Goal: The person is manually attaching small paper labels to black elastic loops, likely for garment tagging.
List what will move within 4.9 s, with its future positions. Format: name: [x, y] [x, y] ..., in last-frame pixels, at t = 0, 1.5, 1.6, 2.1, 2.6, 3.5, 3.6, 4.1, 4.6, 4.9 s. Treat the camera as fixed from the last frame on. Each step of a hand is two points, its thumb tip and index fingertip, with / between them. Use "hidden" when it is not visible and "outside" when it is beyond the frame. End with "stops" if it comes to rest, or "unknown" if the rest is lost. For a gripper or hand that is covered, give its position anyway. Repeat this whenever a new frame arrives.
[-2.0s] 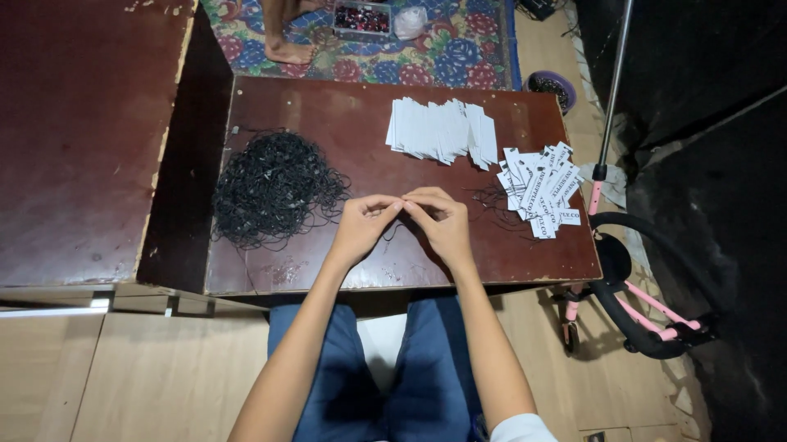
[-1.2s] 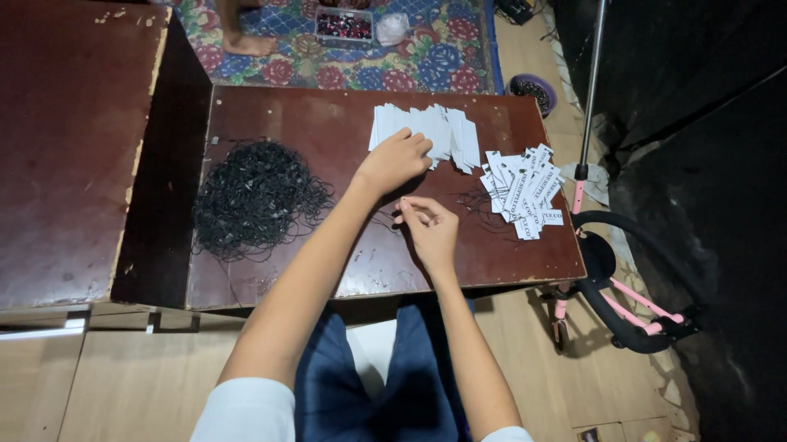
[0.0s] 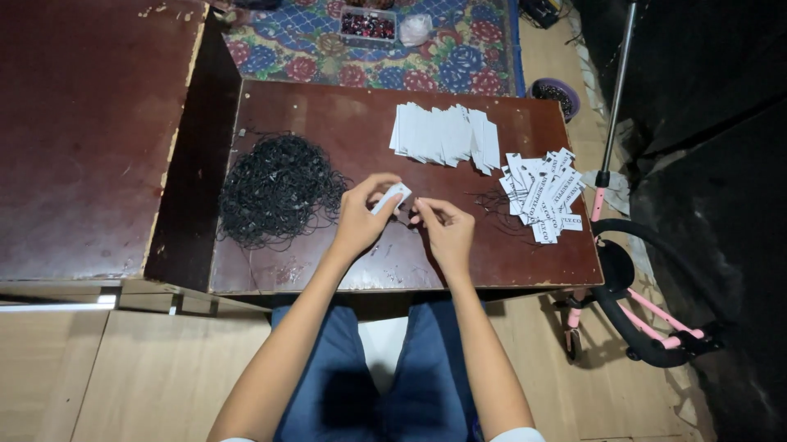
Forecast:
white paper label: [390, 199] [391, 214] [390, 215] [384, 224] [393, 203] [400, 197] [405, 189] [431, 195] [485, 200] [532, 199]
black elastic loop: [407, 215] [397, 232] [395, 233] [402, 212] [390, 198] [373, 190] [374, 191] [394, 200] [487, 208] [514, 202]
left hand: [400, 198]/[401, 181] [406, 208]/[411, 199] [403, 208]/[409, 200] [397, 197]/[401, 193] [374, 174]/[378, 173] [312, 157]/[317, 154] [312, 160]/[318, 157] [336, 181]/[340, 181] [361, 198]/[364, 193] [339, 195]/[336, 185]
right hand: [418, 203]/[418, 197] [408, 208]/[409, 202] [407, 208]/[409, 202] [406, 212]/[407, 204] [418, 212]/[419, 210] [427, 209]/[428, 211] [430, 206]/[431, 209] [454, 196]/[460, 197] [506, 189]/[508, 181] [550, 180]/[552, 171]

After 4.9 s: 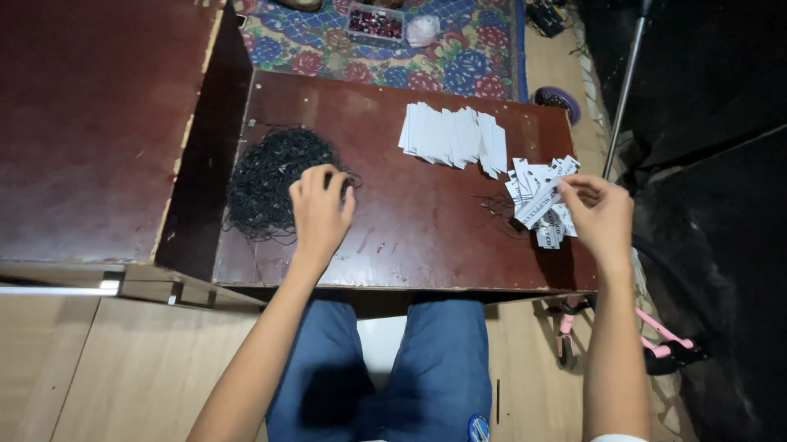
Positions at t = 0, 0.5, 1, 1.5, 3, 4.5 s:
white paper label: hidden hidden hidden [496, 160] [332, 185] [345, 187]
black elastic loop: hidden hidden hidden hidden [347, 184] [459, 204]
left hand: [348, 190]/[345, 180] [351, 193]/[347, 180] [352, 193]/[347, 185] [351, 194]/[344, 178] [334, 176]/[331, 173] [352, 183]/[355, 178]
right hand: [559, 185]/[561, 176] [554, 178]/[551, 171] [555, 177]/[549, 174] [500, 176]/[500, 161] [347, 177]/[349, 167] [468, 189]/[467, 184]

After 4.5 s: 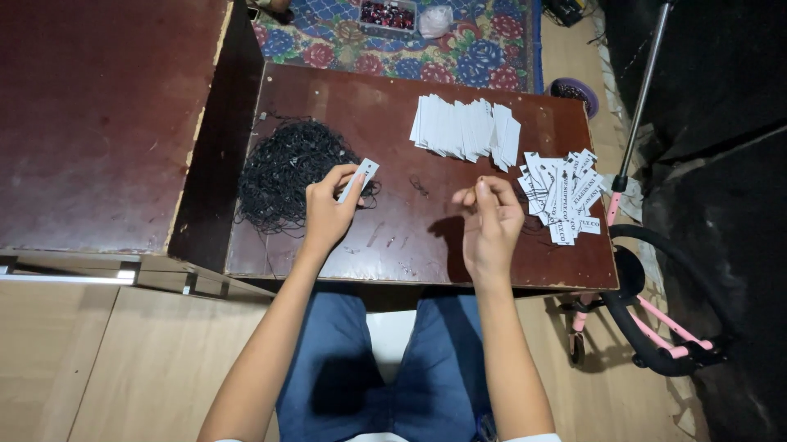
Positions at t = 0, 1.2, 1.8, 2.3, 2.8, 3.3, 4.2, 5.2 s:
white paper label: [357, 180] [402, 217] [404, 225] [402, 228] [406, 213] [412, 213] [489, 184] [555, 179]
black elastic loop: [472, 199] [419, 237] [418, 239] [419, 240] [409, 194] [402, 182] [495, 198] hidden
left hand: [364, 177]/[367, 172] [420, 208]/[427, 202] [420, 215]/[427, 206] [420, 210]/[427, 205] [383, 159]/[390, 158] [355, 139]/[361, 138] [386, 183]/[389, 182] [357, 183]/[357, 175]
right hand: [482, 183]/[480, 179] [423, 212]/[427, 207] [422, 215]/[428, 205] [423, 220]/[428, 214] [433, 217]/[436, 214] [445, 217]/[442, 214] [516, 191]/[517, 196] [577, 183]/[585, 170]

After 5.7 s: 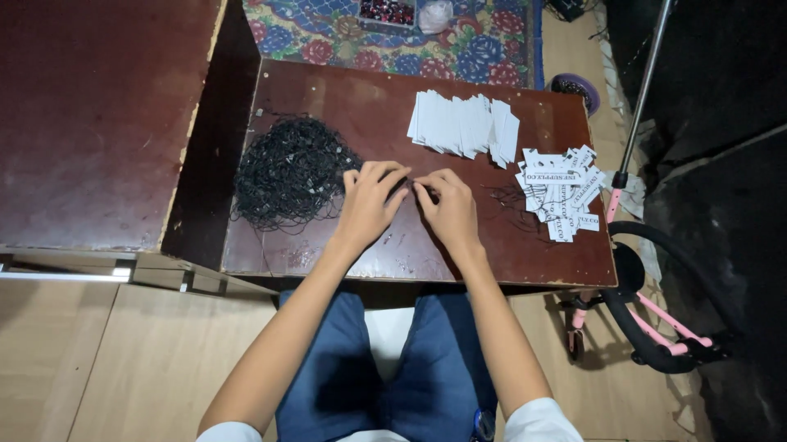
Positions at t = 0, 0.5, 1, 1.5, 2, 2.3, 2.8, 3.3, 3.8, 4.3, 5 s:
black elastic loop: [413, 184] [423, 193] [424, 187] [440, 194] [442, 210] [472, 201] [460, 203] stops
white paper label: hidden hidden hidden hidden hidden hidden hidden hidden hidden [454, 144] [434, 155]
left hand: [405, 191]/[410, 173] [412, 190]/[419, 187] [402, 182]/[409, 184] [410, 191]/[414, 193] [411, 227]/[412, 230] [435, 239]/[425, 231] [460, 156]/[463, 148] [459, 151]/[459, 153] [453, 159]/[451, 161] [454, 152]/[456, 154] [436, 167]/[439, 161]
right hand: [417, 187]/[416, 182] [434, 193]/[432, 189] [450, 185]/[443, 189] [478, 177]/[482, 167] [488, 175]/[486, 168] [480, 177]/[477, 176] [465, 192]/[466, 188] [467, 191]/[468, 187] [467, 190]/[468, 187] [467, 190]/[469, 187] [459, 196]/[462, 192]

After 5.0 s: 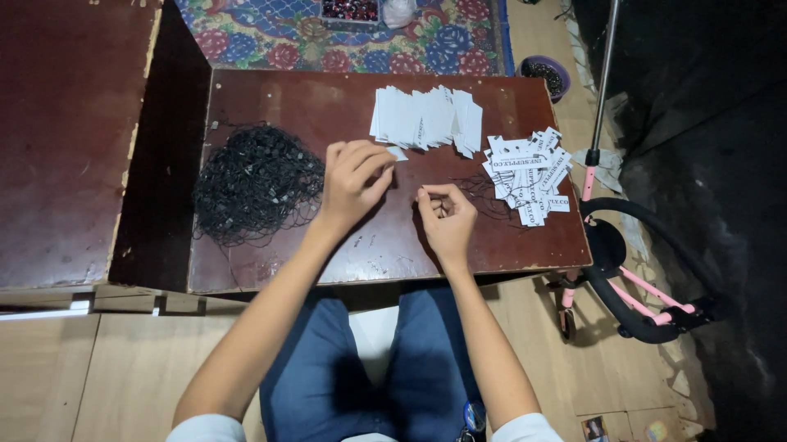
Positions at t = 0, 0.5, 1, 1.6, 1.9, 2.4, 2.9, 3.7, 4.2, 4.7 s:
black elastic loop: [423, 203] [402, 203] [396, 201] [405, 200] [401, 201] [381, 191] [378, 191] [379, 190] [389, 204] [463, 198]
white paper label: [390, 155] [366, 195] [378, 197] [388, 199] [385, 201] [369, 202] [367, 209] [392, 224] [416, 190] [467, 187]
left hand: [393, 166]/[395, 160] [370, 177]/[378, 162] [391, 196]/[393, 177] [404, 194]/[405, 184] [399, 190]/[405, 185] [364, 168]/[370, 166] [360, 170]/[366, 171] [328, 159]/[334, 158] [319, 205]/[325, 204] [357, 216]/[355, 222]
right hand: [422, 193]/[425, 189] [400, 195]/[399, 191] [392, 198]/[392, 194] [407, 197]/[403, 193] [403, 200]/[408, 184] [395, 208]/[394, 200] [402, 213]/[403, 210] [423, 217]/[425, 212] [444, 187]/[443, 187] [485, 167]/[492, 162]

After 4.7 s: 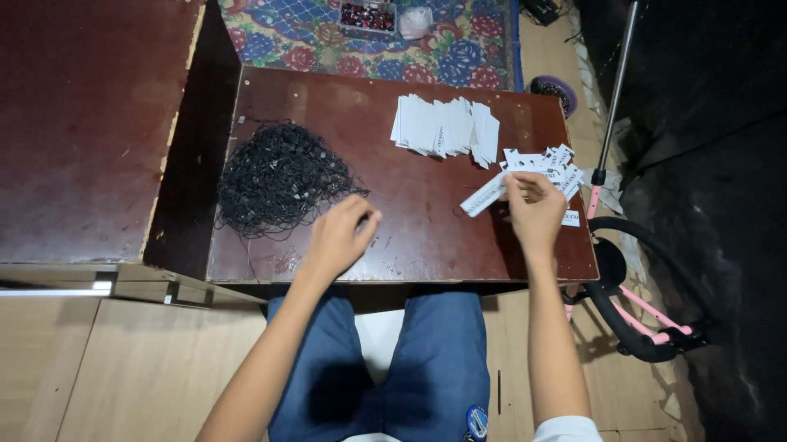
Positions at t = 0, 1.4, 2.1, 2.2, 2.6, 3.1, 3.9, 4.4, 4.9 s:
white paper label: [486, 195] [531, 183] stops
black elastic loop: hidden [354, 187] [371, 185] [380, 179] [409, 184] [398, 195] [429, 212] [435, 215] [436, 215]
left hand: [378, 217]/[375, 222] [344, 193]/[344, 193] [361, 195]/[364, 185] [356, 190]/[363, 184] [359, 193]/[365, 189] [351, 189]/[356, 187] [434, 194]/[434, 194] [449, 149]/[436, 138] [413, 124]/[417, 114]
right hand: [505, 177]/[511, 173] [365, 183]/[365, 173] [390, 161]/[390, 158] [414, 156]/[413, 156] [462, 165]/[465, 166] [443, 204]/[449, 203] [436, 202]/[436, 190] [453, 201]/[453, 196] [453, 199]/[454, 196]

